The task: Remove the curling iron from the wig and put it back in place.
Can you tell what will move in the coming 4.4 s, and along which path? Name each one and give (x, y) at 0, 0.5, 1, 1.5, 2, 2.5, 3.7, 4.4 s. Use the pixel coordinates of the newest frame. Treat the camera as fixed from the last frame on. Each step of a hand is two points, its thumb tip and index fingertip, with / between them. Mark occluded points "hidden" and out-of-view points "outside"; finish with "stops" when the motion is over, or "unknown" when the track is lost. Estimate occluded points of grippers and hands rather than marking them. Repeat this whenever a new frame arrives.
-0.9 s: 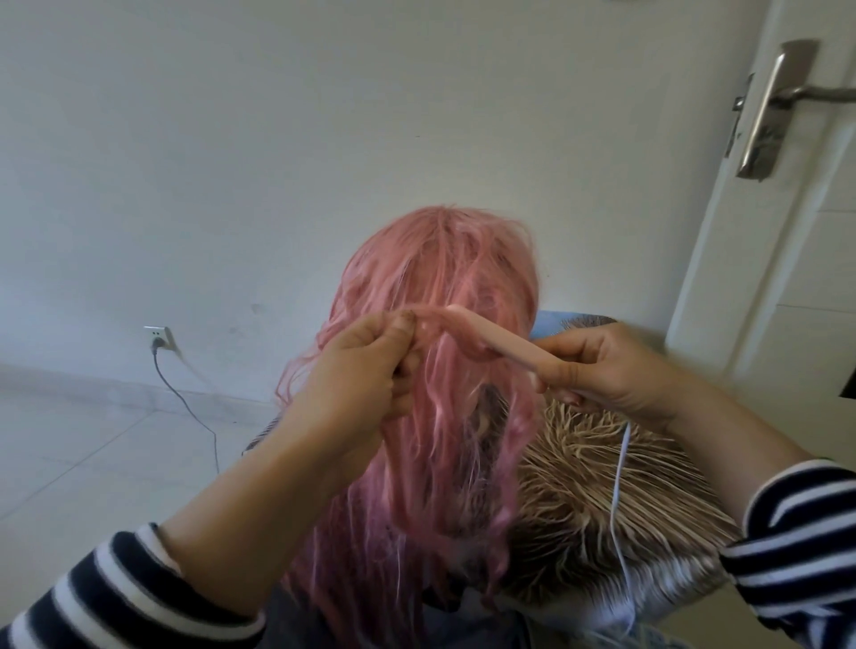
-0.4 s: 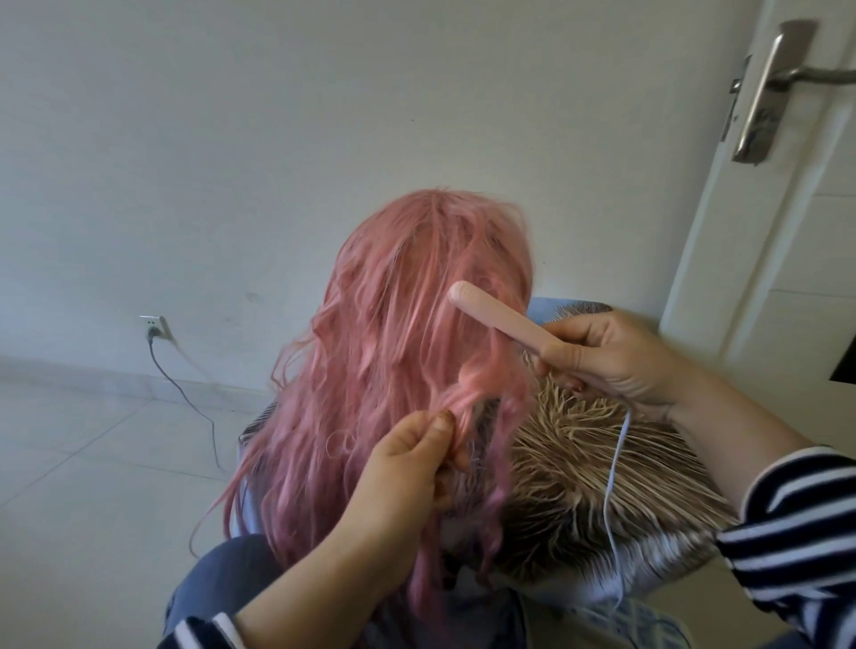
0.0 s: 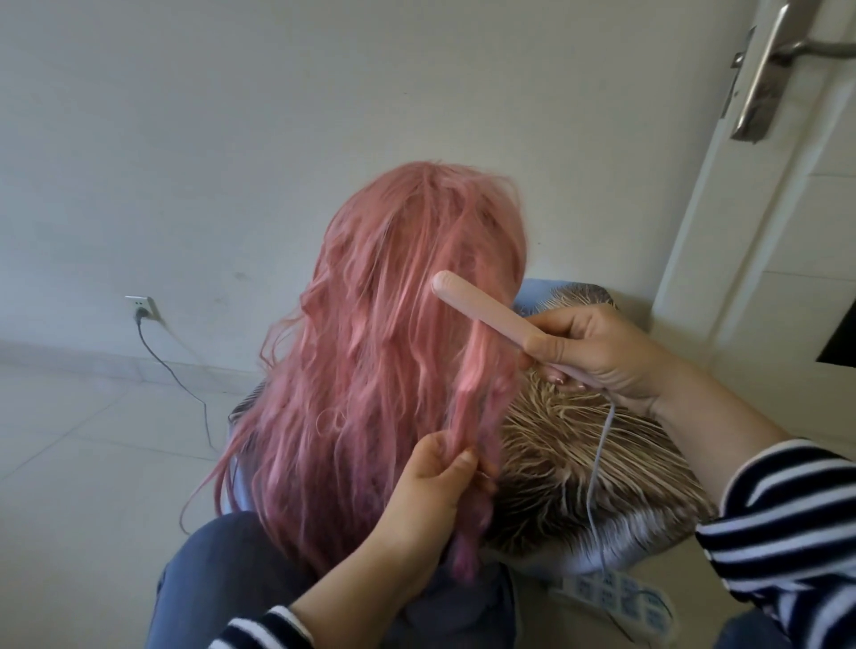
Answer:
pink curling iron: (511, 324) (502, 379) (512, 463) (518, 490) (553, 463) (635, 388) (627, 302) (576, 286)
pink wig strand: (467, 388) (456, 402) (449, 411) (449, 420) (455, 407) (455, 407) hidden hidden
left hand: (471, 452)/(479, 455) (470, 464)/(477, 456) (465, 498)/(463, 484) (482, 552)/(446, 540) (557, 523)/(572, 531) (658, 423)/(680, 436) (640, 315)/(647, 319) (589, 303)/(588, 305)
right hand: (531, 351)/(501, 342) (524, 409)/(494, 389) (529, 493)/(502, 444) (532, 535)/(512, 481) (569, 515)/(557, 465) (647, 421)/(641, 391) (643, 313)/(639, 294) (587, 291)/(583, 289)

